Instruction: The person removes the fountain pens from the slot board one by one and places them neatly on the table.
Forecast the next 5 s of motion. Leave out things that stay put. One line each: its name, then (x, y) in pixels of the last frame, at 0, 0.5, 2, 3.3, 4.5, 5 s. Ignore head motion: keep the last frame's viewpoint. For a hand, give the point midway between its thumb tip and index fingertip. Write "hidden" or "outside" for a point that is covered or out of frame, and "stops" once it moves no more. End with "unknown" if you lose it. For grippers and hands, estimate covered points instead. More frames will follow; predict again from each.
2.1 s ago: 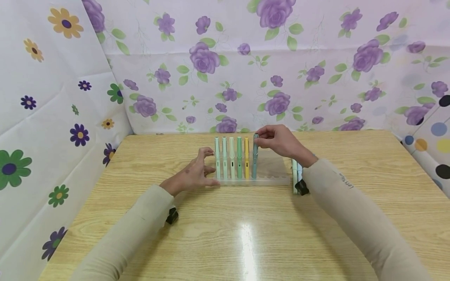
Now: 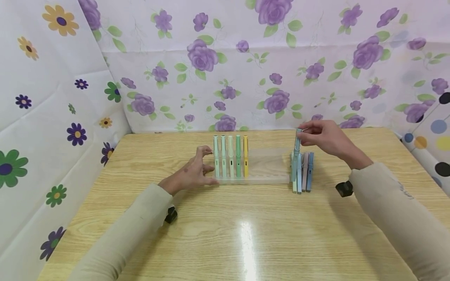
grey-blue fountain pen: (296, 155) (304, 159) (314, 172) stops
right hand: (293, 133) (306, 133) (312, 153) (314, 150) (289, 132) (275, 133)

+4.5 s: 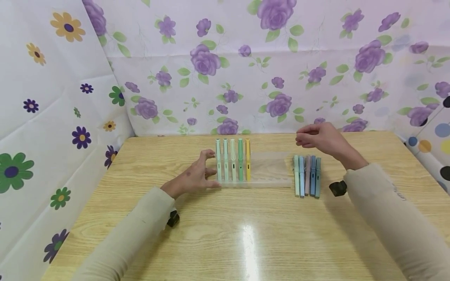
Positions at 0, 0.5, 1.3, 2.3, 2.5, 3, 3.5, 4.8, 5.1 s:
yellow fountain pen: (248, 160) (248, 160) (248, 160) (248, 160) (249, 158) (259, 153) (279, 155) (318, 165) (321, 169)
right hand: (292, 135) (277, 136) (258, 141) (243, 143) (245, 140) (256, 133) (275, 134) (313, 142) (317, 146)

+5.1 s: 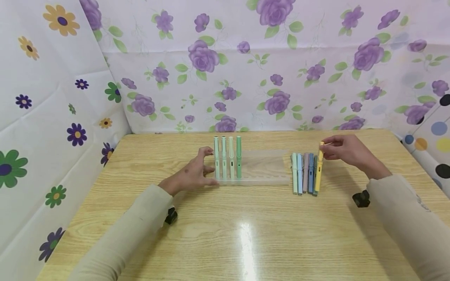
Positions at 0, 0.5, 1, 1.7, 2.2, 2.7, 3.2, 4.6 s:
yellow fountain pen: (319, 167) (324, 173) stops
right hand: (315, 144) (319, 152) (316, 157) (317, 158) (308, 144) (288, 138) (268, 137) (236, 140)

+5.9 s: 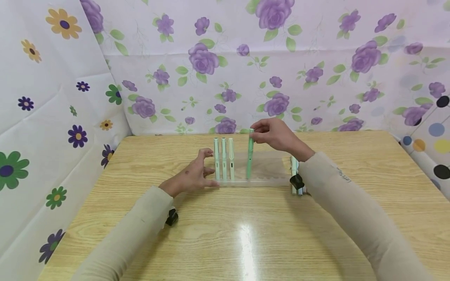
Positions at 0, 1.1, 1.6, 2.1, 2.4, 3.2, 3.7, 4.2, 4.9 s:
green fountain pen: (250, 155) (289, 156) (310, 162) (320, 168) (324, 170) (324, 174) (324, 175) (329, 176) (329, 176)
right hand: (247, 133) (285, 134) (305, 139) (315, 145) (319, 147) (321, 155) (320, 159) (325, 155) (304, 139)

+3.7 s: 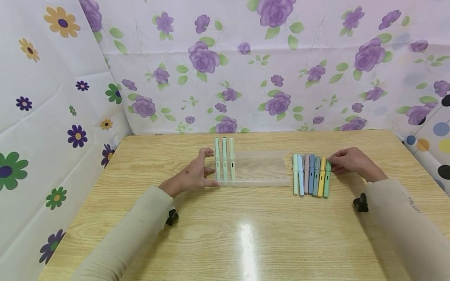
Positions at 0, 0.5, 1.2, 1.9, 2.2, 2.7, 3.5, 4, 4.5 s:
right hand: (322, 159) (327, 154) (306, 139) (279, 132) (268, 134) (250, 138) (231, 142) stops

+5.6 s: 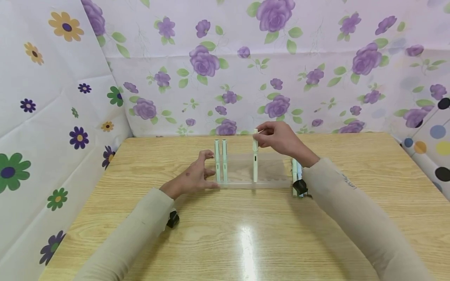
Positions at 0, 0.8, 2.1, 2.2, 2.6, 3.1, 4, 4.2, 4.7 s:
pale cream-green fountain pen: (255, 156) (279, 154) (314, 157) (317, 158) (326, 164) (333, 171) (332, 180) stops
right hand: (251, 134) (275, 133) (310, 135) (313, 135) (322, 141) (329, 150) (328, 160) stops

